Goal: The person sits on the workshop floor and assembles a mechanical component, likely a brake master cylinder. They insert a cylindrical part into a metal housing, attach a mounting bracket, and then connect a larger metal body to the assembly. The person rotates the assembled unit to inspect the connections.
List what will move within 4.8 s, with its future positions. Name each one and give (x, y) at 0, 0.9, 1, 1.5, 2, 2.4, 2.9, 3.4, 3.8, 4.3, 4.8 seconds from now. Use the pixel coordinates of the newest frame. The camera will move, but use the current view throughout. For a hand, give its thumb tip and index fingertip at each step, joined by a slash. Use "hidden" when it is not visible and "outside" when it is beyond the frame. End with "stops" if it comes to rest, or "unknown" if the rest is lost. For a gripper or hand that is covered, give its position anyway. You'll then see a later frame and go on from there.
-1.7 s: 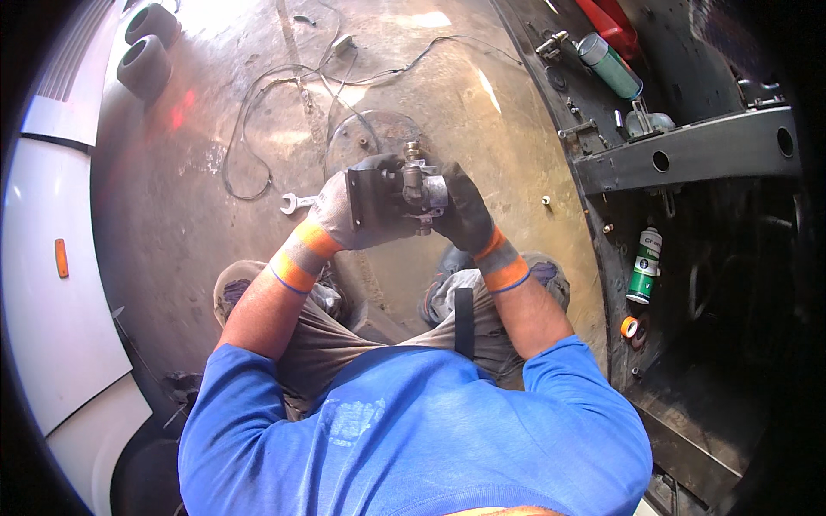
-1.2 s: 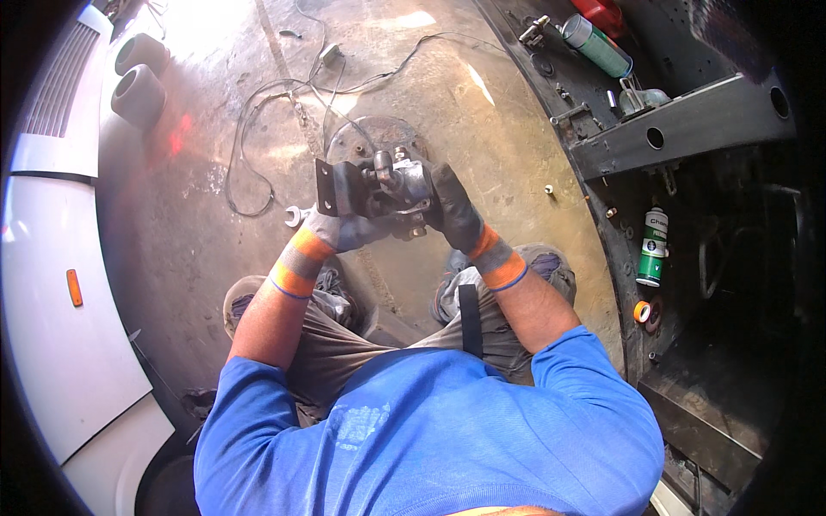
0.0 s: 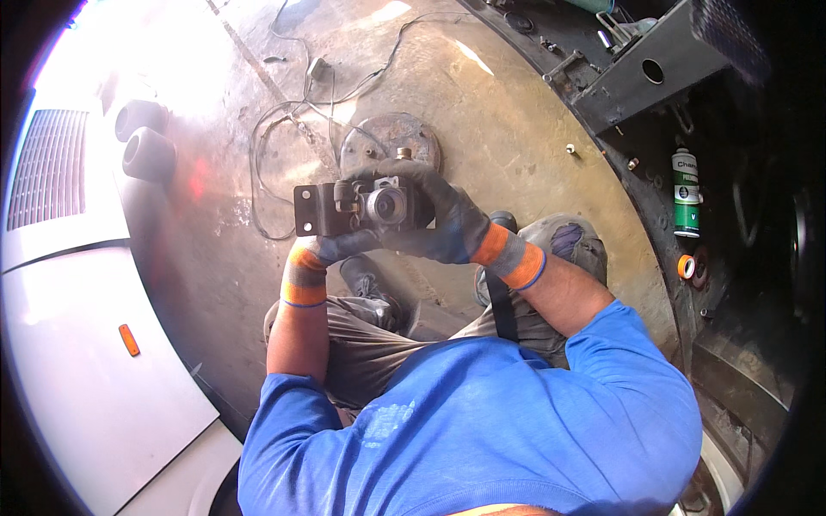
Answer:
metal valve assembly with black bracket: (369, 206) (374, 203) (372, 205) (370, 206) (374, 204) (377, 205) (373, 189) (369, 208) (369, 211) (370, 216) (370, 218)
left hand: (381, 239)/(370, 191) (381, 239)/(367, 185) (380, 239)/(366, 185) (383, 239)/(373, 192) (381, 236)/(372, 189) (384, 231)/(377, 187) (356, 218)/(352, 196) (311, 200)/(330, 185) (312, 188)/(325, 178) (341, 186)/(323, 150) (308, 170)/(314, 149)
right hand: (390, 247)/(382, 171) (391, 243)/(388, 171) (390, 243)/(388, 172) (392, 248)/(387, 173) (391, 243)/(390, 161) (389, 244)/(388, 167) (386, 221)/(391, 156) (389, 233)/(380, 178) (388, 235)/(375, 184) stops

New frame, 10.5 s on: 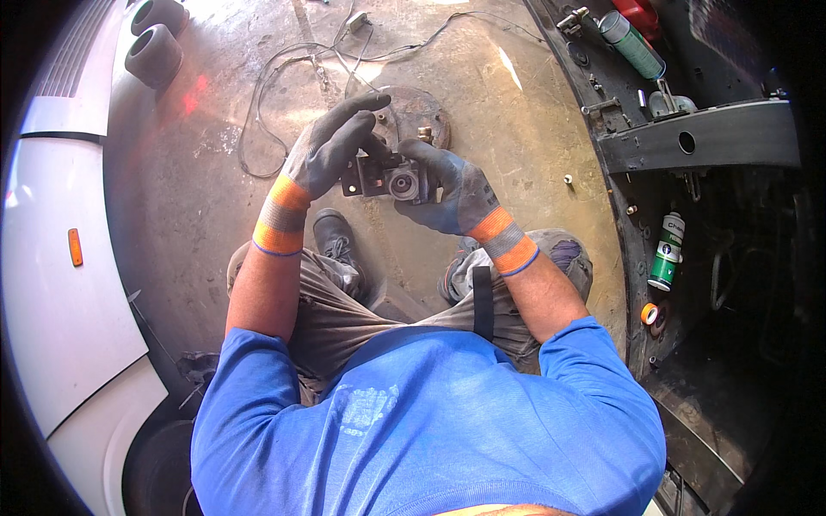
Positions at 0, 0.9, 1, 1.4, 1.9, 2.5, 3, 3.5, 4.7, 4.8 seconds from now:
metal valve assembly with black bracket: (391, 178) (392, 177) (392, 177) (410, 142) (416, 141) stops
left hand: (363, 116)/(381, 107) (365, 117)/(382, 105) (362, 114)/(379, 102) (344, 103)/(351, 102) (381, 127)/(385, 118) (382, 135)/(391, 124) (385, 130)/(390, 126) (387, 135)/(382, 135) (399, 123)/(386, 108) (399, 122)/(386, 108)
right hand: (404, 204)/(408, 147) (404, 204)/(407, 148) (404, 203)/(409, 147) (413, 176)/(438, 119) (422, 170)/(443, 119) (422, 169)/(441, 119) (423, 170)/(441, 120) (420, 163)/(435, 131) (421, 170)/(445, 116) (422, 169)/(447, 117)

